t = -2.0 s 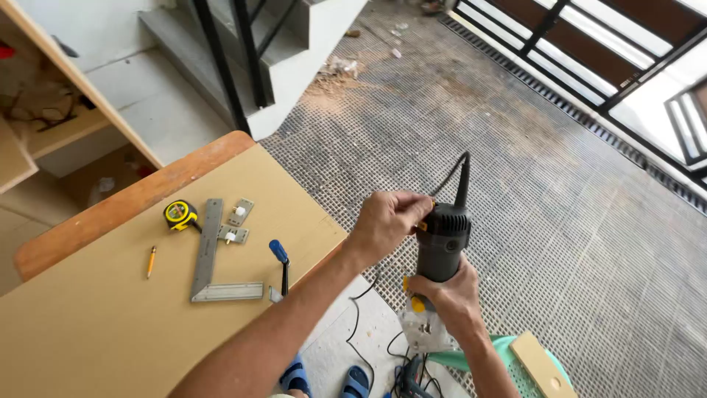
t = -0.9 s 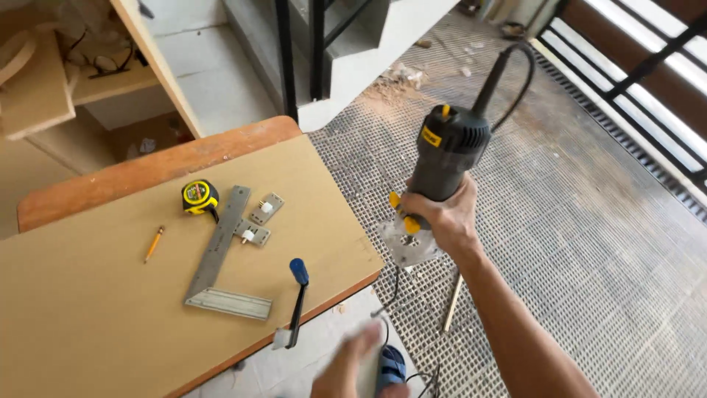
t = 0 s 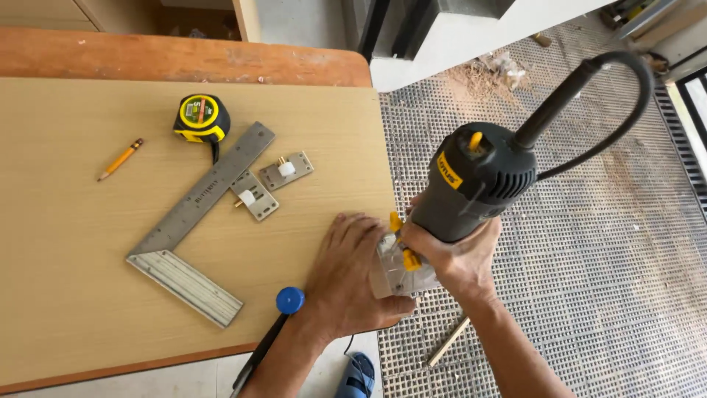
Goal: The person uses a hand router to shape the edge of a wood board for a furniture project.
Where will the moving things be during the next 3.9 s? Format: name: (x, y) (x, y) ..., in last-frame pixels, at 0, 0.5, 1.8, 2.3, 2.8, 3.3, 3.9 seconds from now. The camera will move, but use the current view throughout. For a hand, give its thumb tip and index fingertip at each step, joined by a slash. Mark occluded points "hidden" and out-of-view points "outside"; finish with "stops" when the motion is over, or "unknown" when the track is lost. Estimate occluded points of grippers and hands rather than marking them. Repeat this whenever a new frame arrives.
gray and black Lotus hand router: (455, 206) (460, 215) (459, 243) (462, 240) (454, 250) (502, 239) (468, 250)
left hand: (409, 308)/(380, 226) (394, 301)/(375, 226) (382, 286)/(367, 224) (383, 281)/(367, 222) (382, 291)/(364, 225) (365, 286)/(355, 192) (393, 301)/(377, 221)
right hand: (410, 230)/(419, 205) (402, 235)/(420, 203) (416, 251)/(457, 208) (417, 250)/(455, 208) (402, 258)/(438, 216) (465, 241)/(508, 201) (415, 261)/(447, 220)

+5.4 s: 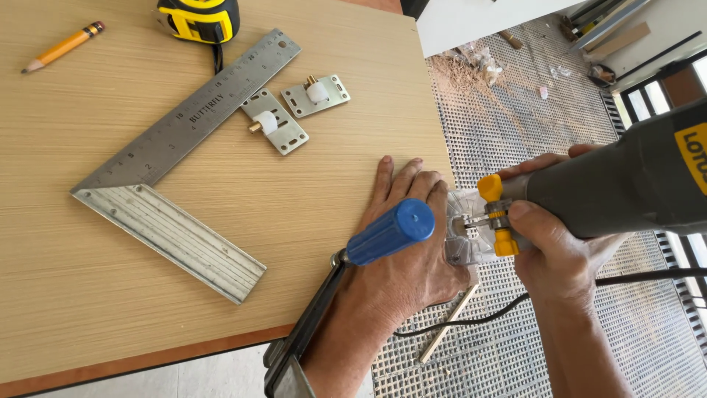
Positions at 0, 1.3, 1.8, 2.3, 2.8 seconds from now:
gray and black Lotus hand router: (599, 190) (603, 185) (596, 198) outside outside
left hand: (456, 261)/(435, 185) (471, 273)/(437, 180) (464, 276)/(437, 188) (565, 304)/(509, 172) unknown
right hand: (522, 208)/(569, 149) (529, 205)/(574, 147) (519, 215)/(568, 161) (693, 201)/outside outside

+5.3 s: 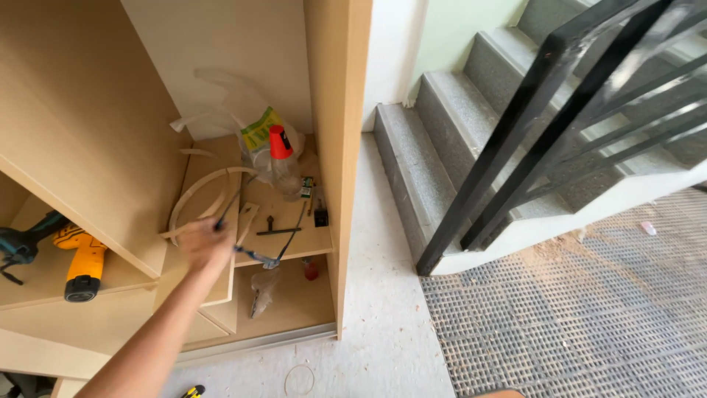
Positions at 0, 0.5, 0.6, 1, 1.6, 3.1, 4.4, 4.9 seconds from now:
dark-framed glasses: (257, 252) outside hidden hidden hidden hidden hidden hidden
left hand: (223, 231)/(225, 231) outside outside outside outside outside outside outside

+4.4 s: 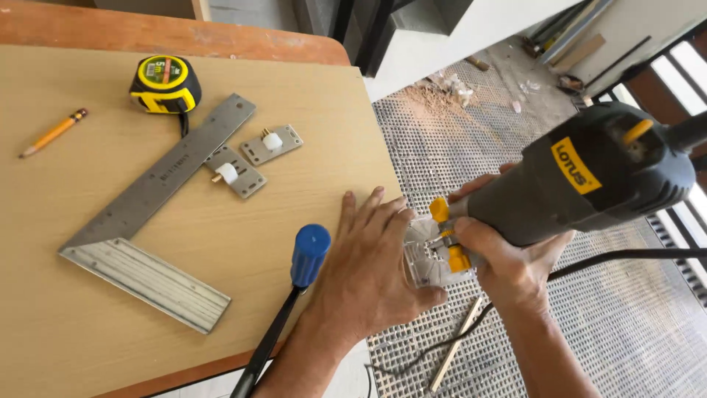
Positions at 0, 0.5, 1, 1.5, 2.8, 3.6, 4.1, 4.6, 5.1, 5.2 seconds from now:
gray and black Lotus hand router: (530, 201) (519, 203) (526, 201) (526, 202) (515, 194) stops
left hand: (440, 297)/(404, 205) (429, 295)/(394, 210) (424, 294)/(393, 210) (424, 292)/(399, 214) (420, 292)/(387, 202) stops
right hand: (468, 225)/(501, 167) (449, 232)/(486, 171) (451, 232)/(485, 177) (457, 232)/(484, 180) (444, 224)/(472, 175) (443, 220)/(473, 160) stops

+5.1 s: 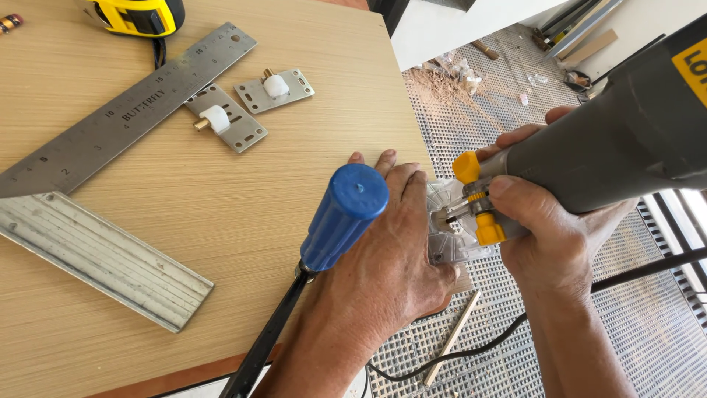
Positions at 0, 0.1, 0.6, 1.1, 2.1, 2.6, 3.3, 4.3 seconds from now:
right hand: (512, 190)/(550, 112) (511, 189)/(549, 112) (510, 188)/(547, 117) (511, 186)/(548, 118) (506, 185)/(542, 114) (507, 184)/(542, 113) (499, 190)/(537, 118) (507, 193)/(544, 112)

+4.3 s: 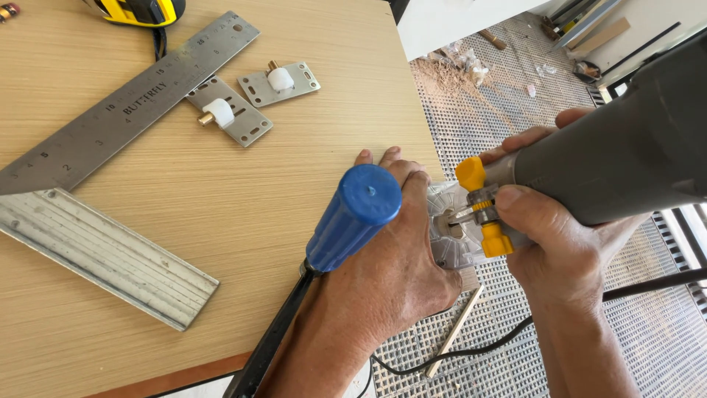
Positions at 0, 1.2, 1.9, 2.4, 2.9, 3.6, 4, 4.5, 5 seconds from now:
gray and black Lotus hand router: (613, 160) (628, 158) (633, 165) (644, 167) (638, 171) (642, 171) (642, 170) (639, 173) (648, 174)
left hand: (471, 284)/(418, 178) (465, 271)/(426, 200) (466, 280)/(428, 189) (471, 283)/(431, 194) (456, 275)/(430, 199) (457, 279)/(433, 200) (456, 284)/(433, 198) (466, 272)/(440, 213) (470, 284)/(441, 210)
right hand: (516, 199)/(558, 115) (533, 198)/(567, 126) (532, 211)/(577, 125) (537, 213)/(582, 127) (536, 218)/(576, 133) (540, 217)/(583, 130) (539, 218)/(579, 131) (536, 218)/(578, 133) (541, 218)/(584, 135)

